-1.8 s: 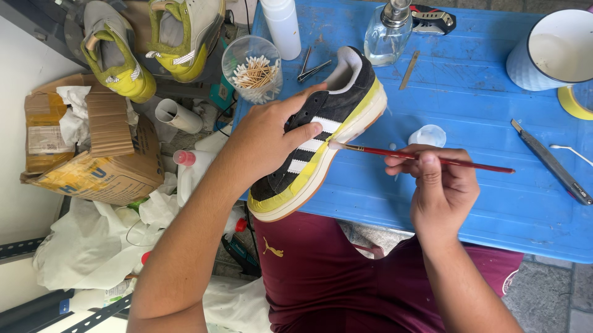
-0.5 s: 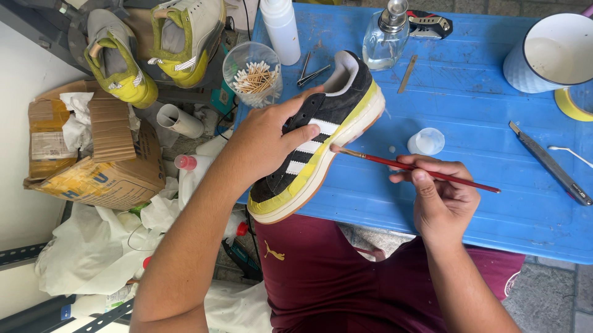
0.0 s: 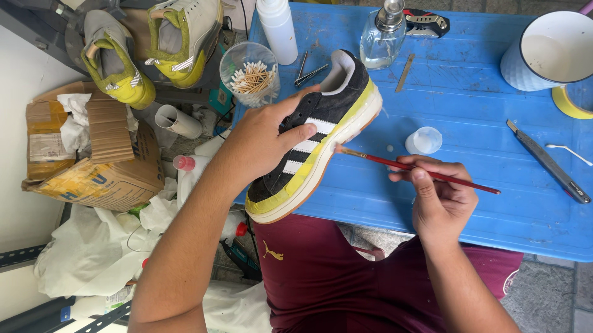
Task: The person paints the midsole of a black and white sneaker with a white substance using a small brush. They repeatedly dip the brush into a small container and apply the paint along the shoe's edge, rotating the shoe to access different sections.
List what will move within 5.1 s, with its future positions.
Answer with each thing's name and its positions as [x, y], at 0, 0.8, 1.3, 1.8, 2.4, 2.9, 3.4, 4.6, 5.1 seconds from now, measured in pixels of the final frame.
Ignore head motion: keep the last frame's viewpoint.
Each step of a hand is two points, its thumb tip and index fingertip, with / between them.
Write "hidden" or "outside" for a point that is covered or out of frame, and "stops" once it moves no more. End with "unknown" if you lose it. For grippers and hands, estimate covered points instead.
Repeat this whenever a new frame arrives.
red-handled paintbrush: [417, 170] [406, 171] [497, 163] [495, 144] [507, 133] [445, 157] [401, 170] [409, 174] [408, 172]
right hand: [419, 170]/[420, 165] [409, 172]/[411, 165] [510, 161]/[511, 163] [475, 134]/[485, 145] [509, 121]/[508, 131] [464, 153]/[453, 162] [414, 172]/[411, 165] [418, 175]/[415, 168] [419, 174]/[419, 167]

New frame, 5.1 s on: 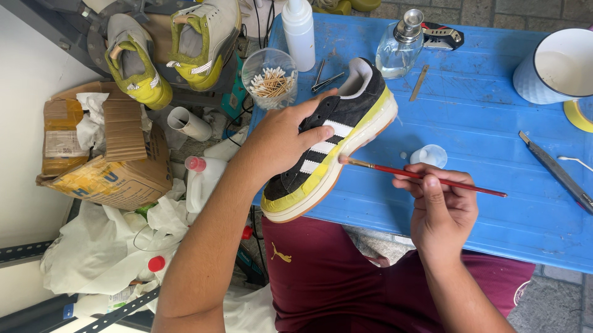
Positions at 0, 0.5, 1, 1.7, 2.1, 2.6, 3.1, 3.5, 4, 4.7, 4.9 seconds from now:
red-handled paintbrush: [423, 177] [422, 181] [502, 169] [512, 145] [524, 151] [424, 175] [412, 181] [410, 188] [413, 191] [425, 184] [425, 182]
right hand: [434, 179]/[433, 172] [435, 182]/[431, 178] [480, 157]/[497, 166] [501, 135]/[507, 146] [537, 138]/[530, 149] [440, 175]/[434, 176] [425, 181]/[420, 177] [422, 189]/[418, 184] [424, 189]/[421, 186] [434, 181]/[431, 180] [434, 179]/[432, 174]

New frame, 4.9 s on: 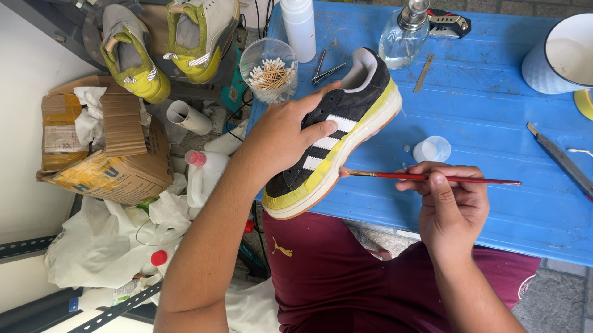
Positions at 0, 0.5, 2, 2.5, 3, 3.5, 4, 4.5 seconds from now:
black sneaker with white stripes and yellow tape: [332, 135] [331, 135] [350, 141] [349, 141] [344, 139] [341, 133] [336, 129] [336, 130]
red-handled paintbrush: [430, 178] [484, 178] [538, 154] [540, 125] [547, 142] [527, 177] [443, 186] [445, 186]
left hand: [335, 126]/[340, 79] [334, 128]/[338, 80] [380, 165]/[369, 104] [370, 154]/[359, 91] [384, 173]/[338, 130] [365, 171]/[343, 165] [350, 162]/[321, 163] [349, 162]/[322, 164]
right hand: [439, 175]/[437, 170] [483, 173]/[486, 177] [533, 137]/[544, 146] [515, 118]/[531, 126] [579, 129]/[578, 137] [555, 174]/[547, 182] [454, 187]/[456, 180] [454, 188]/[458, 181]

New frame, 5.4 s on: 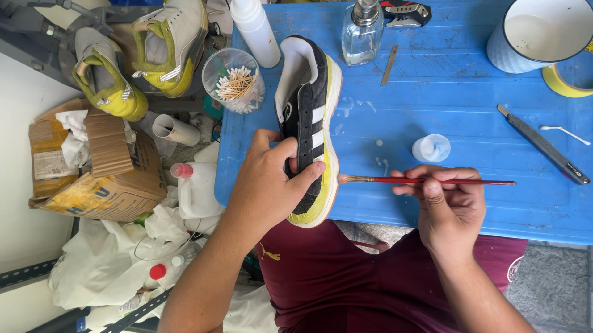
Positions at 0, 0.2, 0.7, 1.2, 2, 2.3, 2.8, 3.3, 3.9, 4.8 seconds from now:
black sneaker with white stripes and yellow tape: [309, 132] [309, 134] [312, 133] [328, 129] [329, 131] stops
red-handled paintbrush: [426, 180] [424, 183] [451, 198] [519, 160] [517, 130] [557, 123] [553, 129] [500, 179] [441, 199] [460, 202]
small translucent plastic cup: [431, 149] [431, 149] [431, 149] [431, 149] [447, 144] [455, 137] [455, 133] stops
left hand: [322, 167]/[296, 169] [321, 170]/[295, 170] [328, 171]/[299, 172] [366, 170]/[329, 144] [424, 155]/[430, 137] [431, 151]/[435, 128] [438, 156]/[454, 102] [307, 150]/[355, 133] [364, 159]/[327, 143] [328, 122]/[324, 100]
right hand: [430, 181]/[435, 175] [430, 183]/[434, 176] [448, 200]/[455, 194] [482, 151]/[519, 153] [486, 131]/[514, 129] [518, 115]/[541, 118] [541, 120]/[551, 125] [516, 172]/[512, 180] [433, 194]/[443, 192] [472, 208]/[476, 203]

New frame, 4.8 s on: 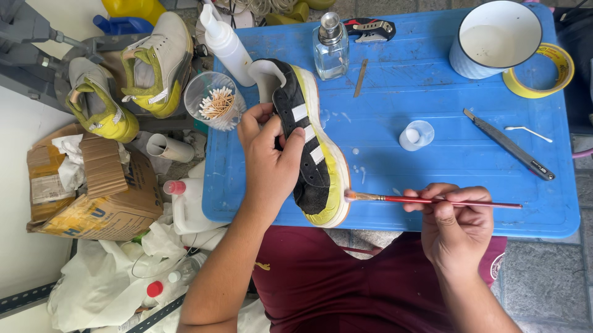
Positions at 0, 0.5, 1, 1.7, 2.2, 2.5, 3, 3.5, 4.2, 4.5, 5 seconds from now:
black sneaker with white stripes and yellow tape: [306, 144] [306, 145] [305, 144] [308, 144] [306, 159] [309, 157] [310, 153] [314, 151] [320, 136] stops
red-handled paintbrush: [433, 201] [428, 189] [483, 176] [482, 161] [486, 143] [499, 124] [502, 103] [506, 113] [430, 185] [434, 180] [434, 172]
left hand: [301, 132]/[296, 113] [295, 136]/[290, 123] [292, 138]/[290, 125] [297, 138]/[295, 121] [312, 159]/[303, 159] [318, 158]/[303, 165] [322, 150]/[304, 164] [328, 143]/[312, 152] [336, 122]/[317, 131] stops
right hand: [444, 206]/[447, 202] [450, 190]/[448, 187] [494, 183]/[500, 182] [489, 160]/[495, 159] [454, 134]/[485, 130] [475, 117]/[497, 114] [479, 101]/[497, 100] [520, 99]/[525, 103] [449, 178]/[446, 169] [450, 178]/[451, 165] [451, 169]/[453, 161]

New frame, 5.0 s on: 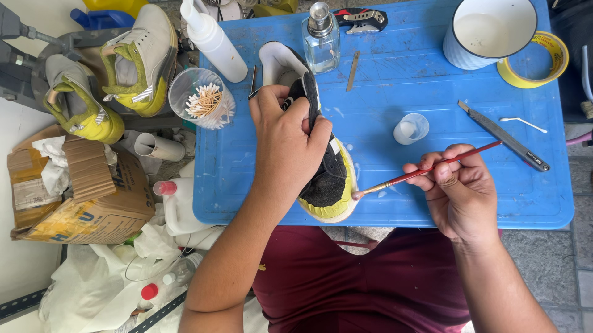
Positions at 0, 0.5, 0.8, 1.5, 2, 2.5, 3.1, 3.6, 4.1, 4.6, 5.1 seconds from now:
black sneaker with white stripes and yellow tape: [310, 134] [310, 134] [311, 134] [314, 133] [316, 137] [297, 194] [273, 185] [275, 179] stops
red-handled paintbrush: [427, 169] [435, 174] [444, 170] [430, 179] [488, 169] [497, 138] [475, 125] [483, 121] [495, 118] [504, 105] [502, 100]
left hand: [325, 121]/[307, 132] [324, 120]/[305, 132] [325, 121]/[307, 130] [331, 120]/[313, 128] [332, 124]/[314, 131] [322, 188]/[308, 189] [291, 167]/[279, 177] [277, 209]/[243, 174] [270, 203]/[246, 183] [271, 206]/[257, 180] [283, 210]/[271, 192]
right hand: [444, 166]/[445, 158] [449, 173]/[454, 169] [449, 173]/[458, 167] [438, 182]/[446, 175] [498, 167]/[503, 167] [460, 132]/[499, 131] [443, 121]/[475, 117] [461, 115]/[473, 116] [472, 108]/[482, 110] [494, 95]/[490, 110] [507, 84]/[491, 104]

